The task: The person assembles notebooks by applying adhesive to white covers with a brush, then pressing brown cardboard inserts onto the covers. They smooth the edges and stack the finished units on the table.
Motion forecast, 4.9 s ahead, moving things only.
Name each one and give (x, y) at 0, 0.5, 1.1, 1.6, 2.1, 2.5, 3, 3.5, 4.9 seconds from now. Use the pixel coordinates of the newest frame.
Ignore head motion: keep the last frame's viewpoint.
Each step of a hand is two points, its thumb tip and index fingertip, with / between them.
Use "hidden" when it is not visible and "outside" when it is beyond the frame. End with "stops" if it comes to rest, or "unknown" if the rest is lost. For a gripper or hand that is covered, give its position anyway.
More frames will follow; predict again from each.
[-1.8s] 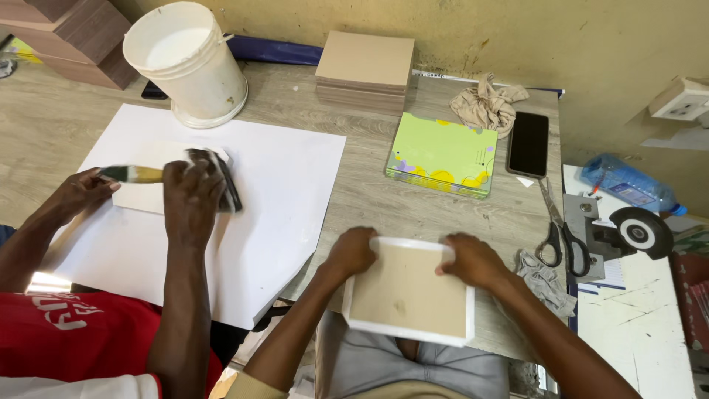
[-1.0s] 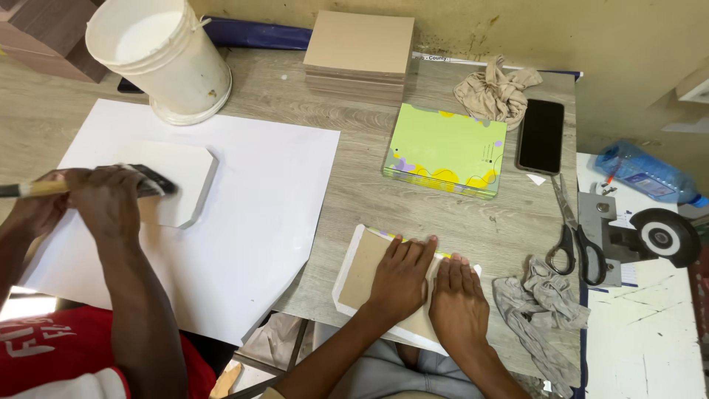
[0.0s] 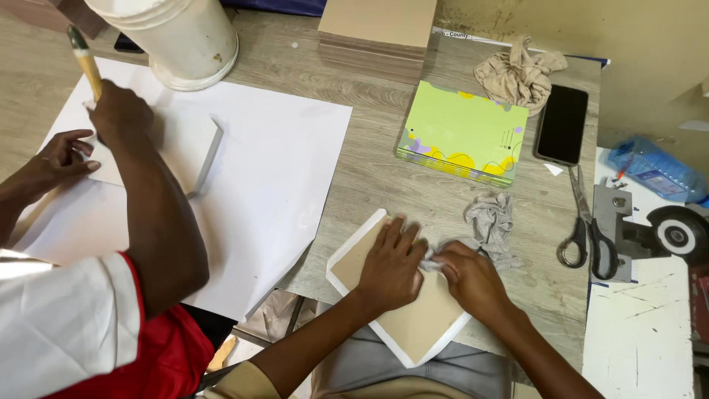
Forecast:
brown cardboard with green patterned cover wrap: (403, 288) (403, 287) (403, 289) (403, 290) (423, 290) (413, 305) (417, 266) stops
grey rag: (485, 233) (466, 203) (512, 280) (556, 272) (556, 272) (556, 272) (556, 272) (556, 272) (516, 219)
left hand: (416, 268)/(424, 242) (406, 263)/(408, 253) (395, 262)/(399, 262) (372, 327)/(369, 324) (375, 289)/(390, 274) (384, 263)/(403, 250) (375, 224)/(386, 212) (430, 262)/(448, 228) (418, 257)/(423, 217)
right hand: (440, 265)/(431, 264) (408, 221)/(405, 221) (509, 321)/(498, 322) (498, 288)/(503, 270) (500, 285)/(506, 264) (422, 278)/(429, 259) (455, 258)/(464, 233) (451, 275)/(463, 249) (464, 253)/(459, 240)

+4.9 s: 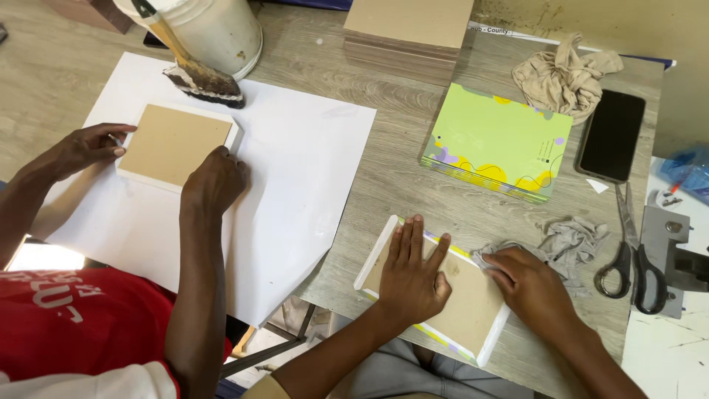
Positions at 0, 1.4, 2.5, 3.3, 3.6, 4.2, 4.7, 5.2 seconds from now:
brown cardboard with green patterned cover wrap: (434, 292) (438, 293) outside outside (499, 375) outside outside (433, 369)
grey rag: (554, 250) (616, 280) stops
left hand: (439, 277)/(448, 235) (424, 267)/(425, 255) (446, 320)/(448, 329) (486, 320)/(475, 334) (416, 307)/(464, 319) (467, 347)/(491, 347) (480, 341)/(480, 351) (450, 281)/(451, 304)
right hand: (490, 274)/(485, 258) (446, 234)/(442, 217) (456, 322)/(449, 323) (494, 330)/(484, 336) (537, 310)/(532, 318) (471, 366)/(463, 333) (485, 335)/(490, 333) (472, 298)/(474, 299)

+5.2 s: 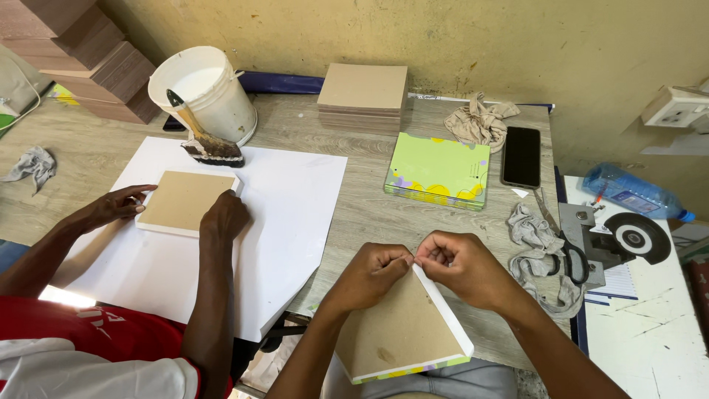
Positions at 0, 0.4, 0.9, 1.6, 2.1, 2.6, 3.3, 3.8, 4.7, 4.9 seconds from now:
brown cardboard with green patterned cover wrap: (401, 327) (388, 296) (406, 294) (413, 284) (381, 294) (378, 303) (378, 306) (377, 307) (378, 306) (401, 294)
grey rag: (541, 257) (541, 257) (541, 257) (541, 257) (541, 257) (440, 227) (418, 206) (467, 257) (494, 252) (494, 252)
left hand: (405, 258)/(408, 275) (371, 234)/(383, 241) (376, 234)/(388, 236) (415, 248)/(412, 223) (399, 273)/(417, 250) (398, 281)/(408, 273) (395, 275)/(401, 273) (391, 282)/(402, 276) (397, 265)/(387, 246) (399, 246)/(391, 253)
right hand: (420, 264)/(422, 266) (458, 229)/(443, 246) (445, 243)/(438, 243) (417, 248)/(426, 227) (416, 319)/(419, 289) (404, 248)/(397, 237) (398, 244)/(397, 247) (468, 319)/(464, 314) (427, 294)/(421, 302) (460, 275)/(451, 278)

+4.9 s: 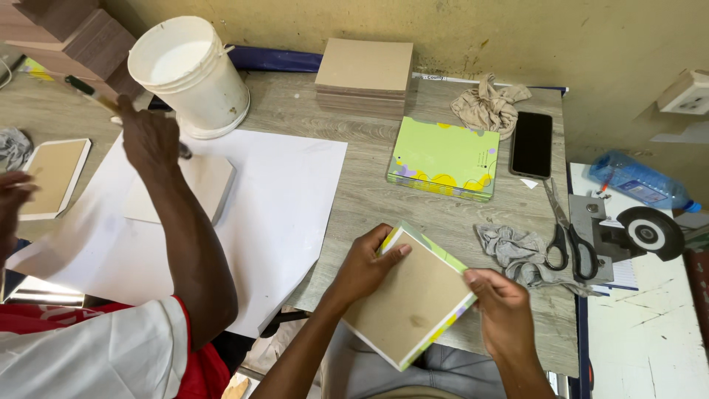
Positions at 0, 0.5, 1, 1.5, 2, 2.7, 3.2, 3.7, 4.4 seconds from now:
brown cardboard with green patterned cover wrap: (408, 295) (448, 309) (396, 270) (408, 356) (425, 371) (409, 373) (407, 322) (438, 348) (469, 367)
left hand: (407, 246)/(398, 252) (408, 242)/(385, 277) (306, 227)/(315, 224) (436, 334)/(448, 297) (449, 328)/(451, 324) (424, 306)/(413, 330) (368, 257)/(354, 289) (425, 295)/(427, 296) (452, 298)/(445, 309)
right hand: (469, 275)/(460, 277) (542, 258)/(510, 258) (475, 323)/(456, 287) (446, 322)/(442, 322) (452, 318)/(455, 330) (442, 330)/(422, 310) (454, 325)/(442, 312) (445, 303)/(454, 322) (450, 311)/(441, 316)

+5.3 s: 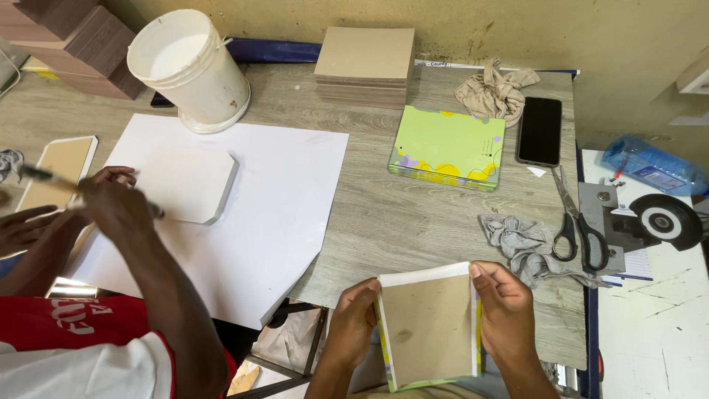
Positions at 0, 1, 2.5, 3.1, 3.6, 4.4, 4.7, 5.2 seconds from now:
brown cardboard with green patterned cover wrap: (430, 328) (423, 271) (386, 294) (385, 297) (383, 297) (393, 292) (423, 305) (427, 357)
grey rag: (525, 250) (525, 250) (469, 235) (466, 234) (477, 254) (505, 259) stops
left hand: (376, 287)/(370, 311) (423, 235)/(415, 212) (403, 265)/(405, 271) (399, 267)/(407, 270) (399, 267)/(407, 267) (372, 345)/(375, 351) (384, 352)/(391, 353) (366, 333)/(367, 358)
right hand: (474, 269)/(465, 270) (432, 235)/(448, 215) (443, 275)/(448, 279) (438, 273)/(444, 277) (458, 298)/(456, 301) (482, 281)/(488, 272) (373, 314)/(382, 265) (415, 277)/(430, 298)

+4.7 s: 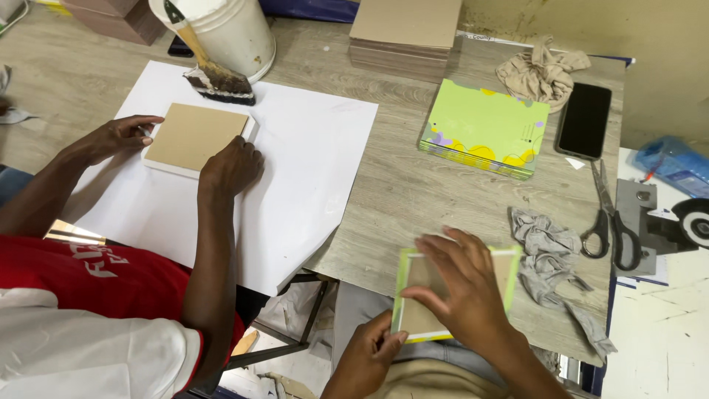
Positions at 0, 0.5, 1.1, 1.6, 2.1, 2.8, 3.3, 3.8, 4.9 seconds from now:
brown cardboard with green patterned cover wrap: (454, 290) (450, 342) (444, 351) (450, 294) (496, 128) (491, 161) (483, 169) stops
stack of green patterned covers: (484, 127) (484, 127) (484, 127) (484, 127) (489, 133) (498, 143) (489, 153) stops
left hand: (406, 333)/(411, 334) (387, 311)/(385, 336) (418, 313)/(391, 335) (383, 257)/(381, 282) (457, 110)/(441, 112) (437, 143)/(434, 117) (430, 136)/(431, 124) (435, 142)/(430, 125) (427, 145)/(422, 119)
right hand: (401, 293)/(418, 244) (445, 262)/(458, 284) (441, 283)/(454, 311) (526, 256)/(510, 272) (536, 143)/(554, 142) (532, 172)/(546, 151) (523, 167)/(547, 144) (526, 170)/(543, 153) (558, 166)/(548, 151)

